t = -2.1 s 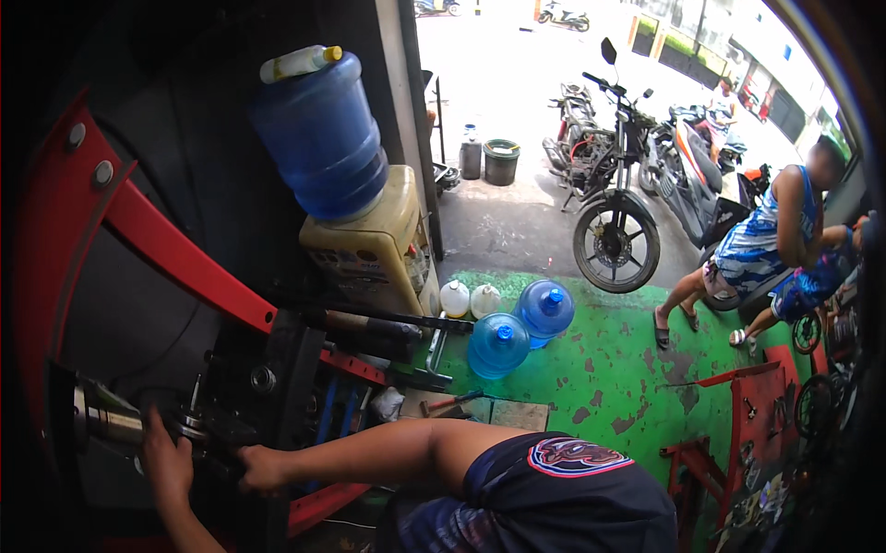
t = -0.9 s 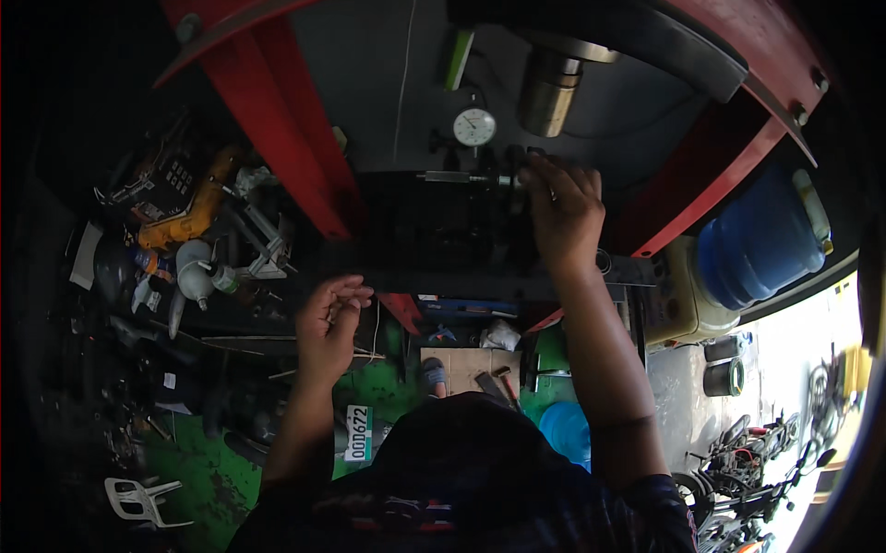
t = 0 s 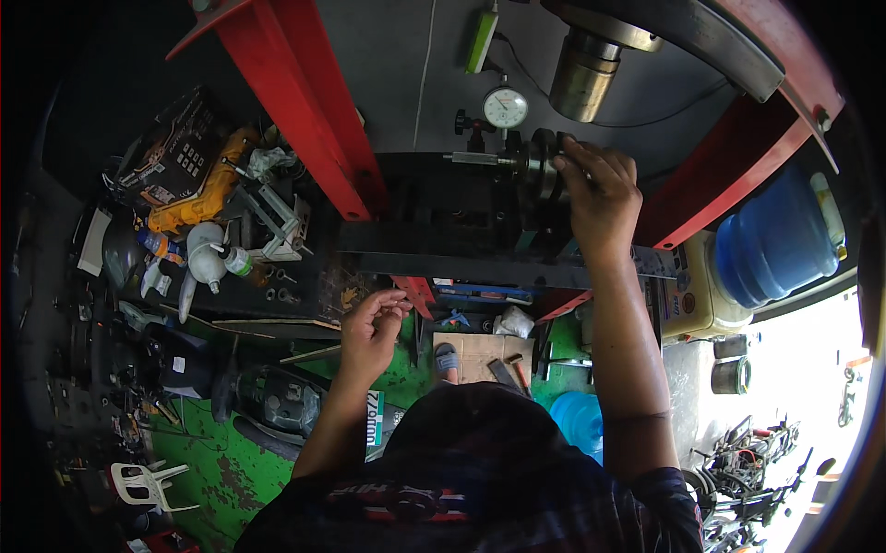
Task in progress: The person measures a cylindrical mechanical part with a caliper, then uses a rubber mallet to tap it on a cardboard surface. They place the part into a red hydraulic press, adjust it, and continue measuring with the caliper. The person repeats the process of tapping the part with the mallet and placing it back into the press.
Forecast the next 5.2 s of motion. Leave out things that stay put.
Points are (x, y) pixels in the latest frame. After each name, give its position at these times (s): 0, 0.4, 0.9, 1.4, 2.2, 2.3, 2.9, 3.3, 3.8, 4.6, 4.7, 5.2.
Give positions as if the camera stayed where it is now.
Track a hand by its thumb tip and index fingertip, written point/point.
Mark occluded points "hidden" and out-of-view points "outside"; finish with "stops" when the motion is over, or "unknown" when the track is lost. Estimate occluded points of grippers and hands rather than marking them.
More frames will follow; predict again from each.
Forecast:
steel crankshaft with connecting rod: (543, 165) (549, 164) (542, 164) (542, 163) (542, 162) (540, 166) (431, 328) (293, 417) (301, 454) (281, 372) (293, 368) (326, 352)
metal try square: (282, 212) (282, 212) (282, 212) (282, 212) (282, 212) (282, 212) (282, 212) (282, 212) (282, 202) (218, 332) (240, 325) (293, 264)
left hand: (395, 310)/(401, 294) (400, 311)/(406, 296) (407, 314)/(414, 301) (405, 323)/(413, 309) (392, 365)/(394, 350) (399, 379)/(402, 364) (372, 331)/(455, 290) (261, 425)/(275, 396) (274, 467)/(283, 438) (217, 378)/(243, 330) (219, 366)/(254, 317) (224, 351)/(289, 291)
right hand: (567, 161)/(574, 141) (573, 168)/(585, 149) (568, 178)/(575, 161) (562, 173)/(574, 163) (561, 140)/(562, 147) (577, 129)/(574, 153) (434, 362)/(457, 363) (293, 242)/(281, 227) (300, 240)/(288, 231) (212, 294)/(192, 184) (234, 285)/(212, 163) (294, 219)/(284, 100)

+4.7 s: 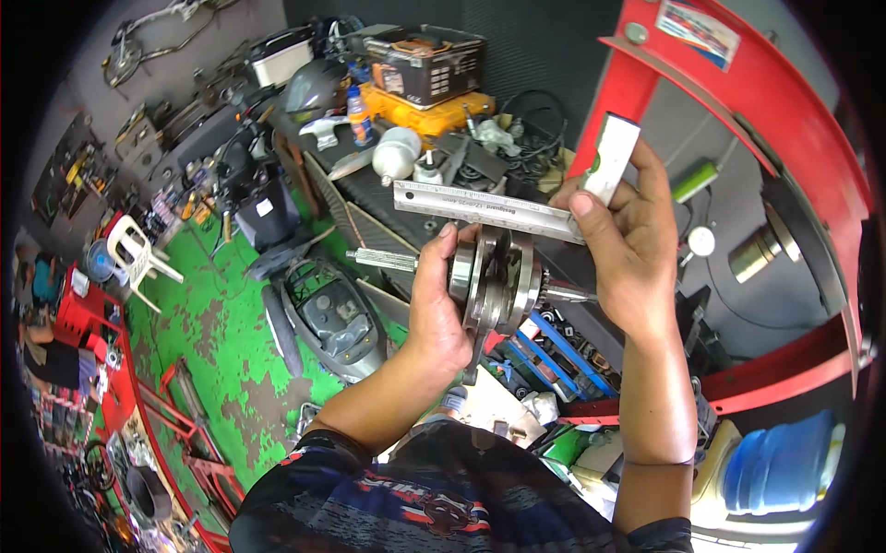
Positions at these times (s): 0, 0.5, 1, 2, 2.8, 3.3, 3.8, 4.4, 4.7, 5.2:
steel crankshaft with connecting rod: (498, 279) (548, 287) (534, 287) (525, 287) (513, 264) (477, 341) (399, 302) (459, 285) (500, 295) (447, 307)
metal try square: (537, 218) (585, 220) (565, 215) (559, 214) (550, 201) (509, 209) (453, 206) (521, 174) (580, 206) (473, 211)
left hand: (441, 227)/(499, 224) (491, 222)/(555, 233) (483, 229)/(537, 238) (470, 227)/(523, 234) (447, 220)/(517, 223) (439, 340)/(453, 252) (328, 263)/(383, 241) (381, 246)/(463, 239) (438, 274)/(487, 255) (393, 278)/(427, 238)
right hand: (577, 198)/(610, 132) (627, 204)/(653, 145) (607, 200)/(626, 135) (602, 198)/(628, 134) (590, 236)/(625, 229) (581, 225)/(582, 191) (523, 203)/(515, 186) (565, 191)/(585, 176) (582, 219)/(593, 200) (529, 205)/(549, 180)

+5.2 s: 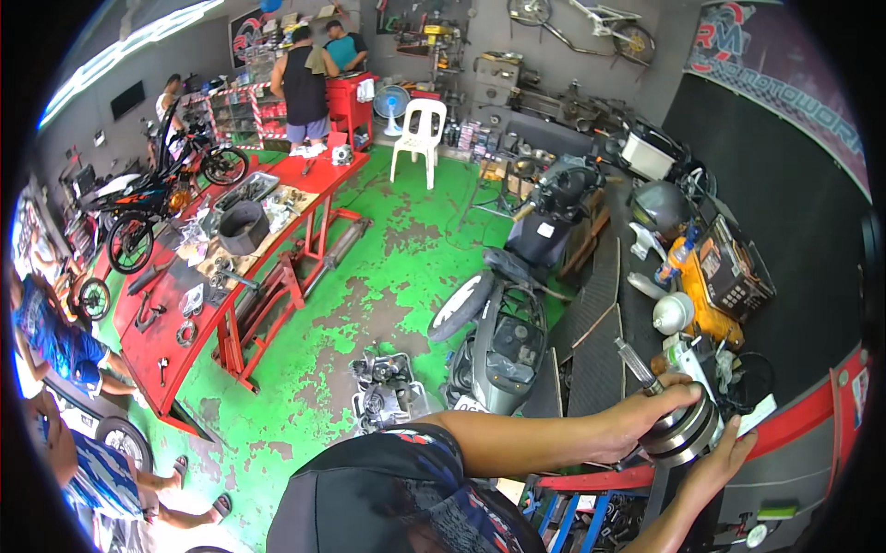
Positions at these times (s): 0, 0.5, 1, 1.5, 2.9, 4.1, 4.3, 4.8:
steel crankshaft with connecting rod: (678, 424) (656, 413) (677, 425) (687, 436) (701, 454) (702, 453) (700, 454) (624, 418)
metal try square: (710, 394) (709, 388) (737, 388) (736, 407) (744, 421) (742, 417) (739, 418) (711, 401)
left hand: (692, 385)/(697, 383) (662, 372)/(666, 401) (681, 381)/(683, 414) (688, 398)/(696, 418) (707, 412)/(716, 434) (709, 411)/(718, 436) (708, 413)/(717, 435) (629, 392)/(638, 399)
right hand: (742, 417)/(749, 417) (745, 405)/(746, 395) (774, 394)/(778, 377) (774, 412)/(782, 403) (777, 429)/(788, 415) (771, 431)/(785, 418) (768, 431)/(782, 418) (720, 415)/(730, 418)

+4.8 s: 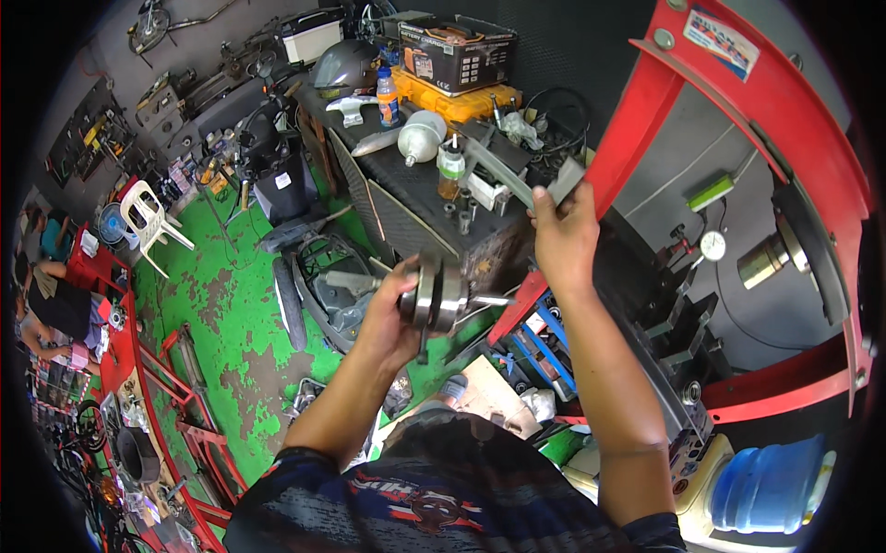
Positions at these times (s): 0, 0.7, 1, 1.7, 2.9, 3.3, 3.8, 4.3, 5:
steel crankshaft with connecting rod: (436, 293) (366, 327) (372, 307) (417, 306) (415, 289) (533, 332) (608, 421) (599, 361) (582, 371)
metal try square: (518, 187) (521, 151) (516, 148) (505, 150) stops
steel vernier caliper: (472, 166) (472, 166) (472, 166) (472, 166) (499, 125) (606, 285) (649, 354) (662, 341) (626, 356)
left hand: (407, 275)/(436, 260) (333, 301)/(361, 298) (338, 280)/(365, 276) (395, 277)/(418, 278) (388, 266)/(419, 253) (507, 298)/(559, 281) (578, 449)/(653, 370) (601, 305)/(625, 333) (583, 326)/(611, 341)
right hand: (540, 192)/(556, 183) (510, 175)/(506, 154) (503, 177)/(502, 157) (484, 265)/(483, 245) (506, 154)/(513, 167) (615, 337)/(623, 325) (643, 385)/(612, 376) (638, 371)/(655, 372) (617, 392)/(649, 380)

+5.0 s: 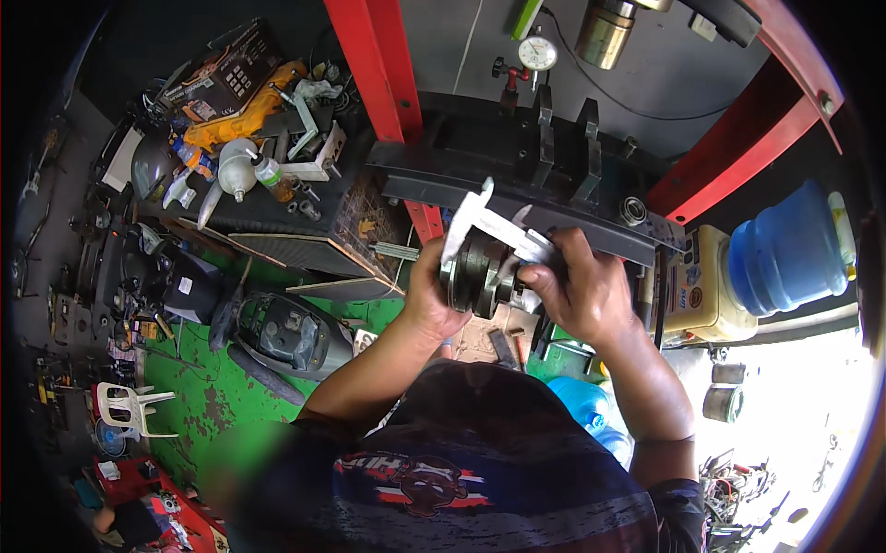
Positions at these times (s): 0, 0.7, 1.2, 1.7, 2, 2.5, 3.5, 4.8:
steel crankshaft with connecting rod: (479, 274) (486, 289) (484, 286) (484, 290) (480, 296) (472, 303) (466, 313) (493, 283)
steel vernier caliper: (504, 232) (507, 254) (509, 251) (508, 255) (501, 264) (492, 274) (486, 292) (555, 259)
left hand: (445, 230)/(489, 224) (437, 247)/(485, 230) (441, 244)/(484, 228) (442, 254)/(486, 237) (433, 267)/(476, 234) (422, 284)/(473, 239) (414, 305)/(470, 247) (438, 227)/(500, 237)
right hand: (523, 274)/(555, 238) (561, 301)/(560, 244) (567, 302)/(565, 248) (562, 300)/(563, 247) (554, 312)/(559, 253) (551, 319)/(554, 256) (555, 340)/(557, 273) (533, 282)/(555, 278)

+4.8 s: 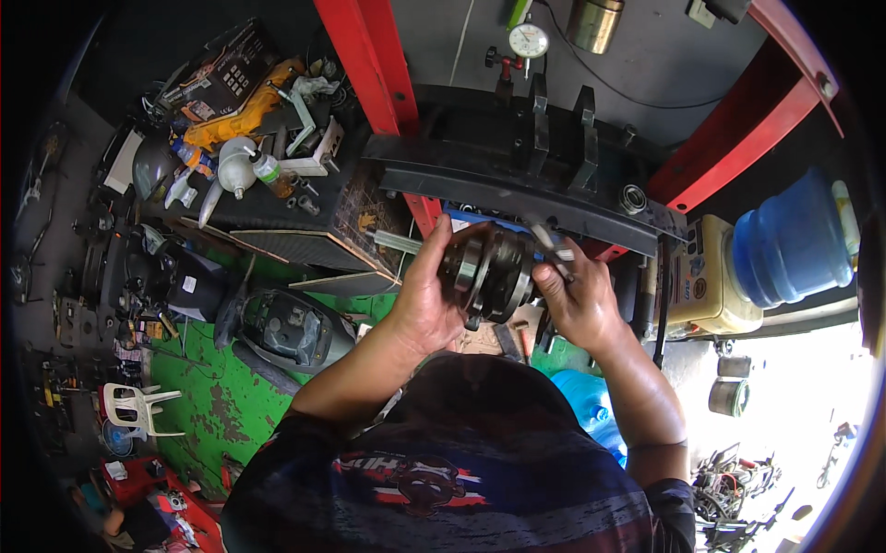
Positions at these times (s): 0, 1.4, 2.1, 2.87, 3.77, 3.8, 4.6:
steel crankshaft with connecting rod: (489, 272) (492, 281) (500, 275) (494, 283) (509, 269) stops
steel vernier caliper: (550, 246) (523, 251) (528, 243) (520, 255) (551, 228) (549, 223) (568, 218)
left hand: (431, 217)/(495, 226) (441, 225)/(494, 240) (449, 217)/(500, 236) (445, 230)/(493, 230) (458, 214)/(517, 236) (462, 212)/(519, 234) (477, 197)/(524, 223)
right hand: (528, 270)/(551, 267) (571, 295)/(577, 249) (574, 289)/(582, 240) (572, 302)/(580, 246) (555, 260)/(581, 249) (552, 255)/(577, 248) (580, 258)/(598, 248)

